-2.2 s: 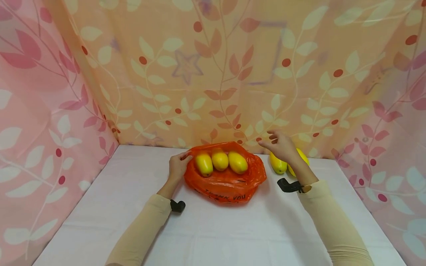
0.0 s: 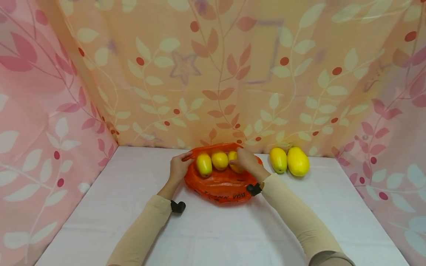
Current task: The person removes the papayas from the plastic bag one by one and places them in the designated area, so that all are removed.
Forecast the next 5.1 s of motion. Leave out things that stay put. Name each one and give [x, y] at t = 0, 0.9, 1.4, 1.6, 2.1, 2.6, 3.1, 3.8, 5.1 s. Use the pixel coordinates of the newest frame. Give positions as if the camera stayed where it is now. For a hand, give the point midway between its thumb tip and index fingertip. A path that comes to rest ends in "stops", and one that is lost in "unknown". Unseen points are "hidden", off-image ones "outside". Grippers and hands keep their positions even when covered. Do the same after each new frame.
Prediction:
yellow papaya: [236, 162] [235, 164] [235, 164] [235, 164] [236, 162] [242, 153] [254, 148] [272, 139] [298, 138]
right hand: [232, 159] [232, 161] [232, 162] [233, 162] [234, 161] [241, 151] [253, 145] [271, 136] [300, 134]

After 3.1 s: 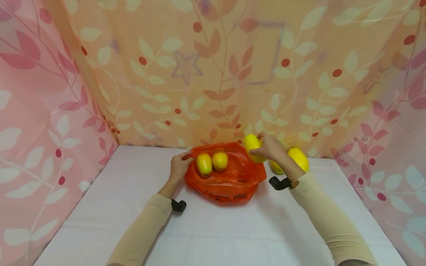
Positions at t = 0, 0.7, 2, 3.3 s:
yellow papaya: [254, 148] [272, 139] [299, 139] [311, 147]
right hand: [254, 145] [272, 136] [300, 134] [313, 143]

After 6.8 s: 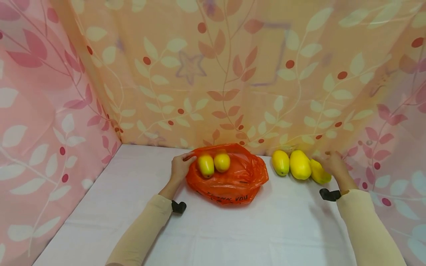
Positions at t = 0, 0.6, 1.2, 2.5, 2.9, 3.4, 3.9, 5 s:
yellow papaya: [222, 163] [222, 163] [222, 163] [222, 163] [222, 163] [222, 162] [222, 163] [230, 156]

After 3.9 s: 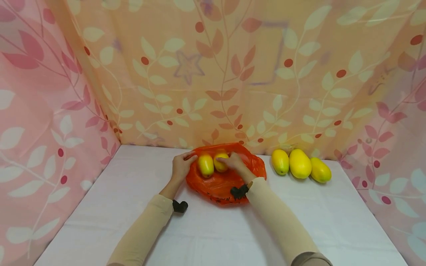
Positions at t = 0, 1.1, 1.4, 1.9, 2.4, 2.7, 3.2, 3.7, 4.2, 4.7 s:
yellow papaya: [222, 163] [230, 156] [234, 150] [242, 144] [246, 140] [249, 139] [255, 138] [261, 138] [269, 138] [276, 140]
right hand: [220, 159] [229, 154] [232, 149] [242, 142] [247, 139] [250, 137] [256, 137] [262, 135] [271, 135] [277, 137]

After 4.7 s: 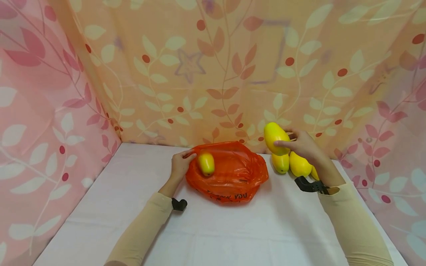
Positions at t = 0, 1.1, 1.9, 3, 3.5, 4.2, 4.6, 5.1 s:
yellow papaya: [277, 139] [284, 145] [290, 153] [291, 170] [291, 175] [292, 184] stops
right hand: [277, 136] [287, 142] [290, 150] [293, 169] [293, 174] [293, 183] stops

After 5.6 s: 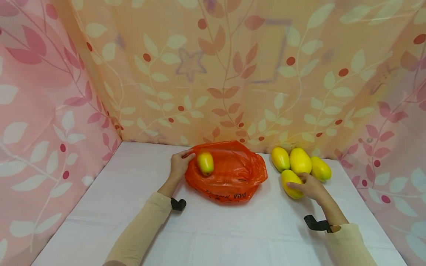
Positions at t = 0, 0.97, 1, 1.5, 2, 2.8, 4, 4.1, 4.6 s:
right hand: [294, 180] [297, 164] [297, 163] [284, 154] [270, 147] [245, 148] [215, 155] [214, 156] [209, 159]

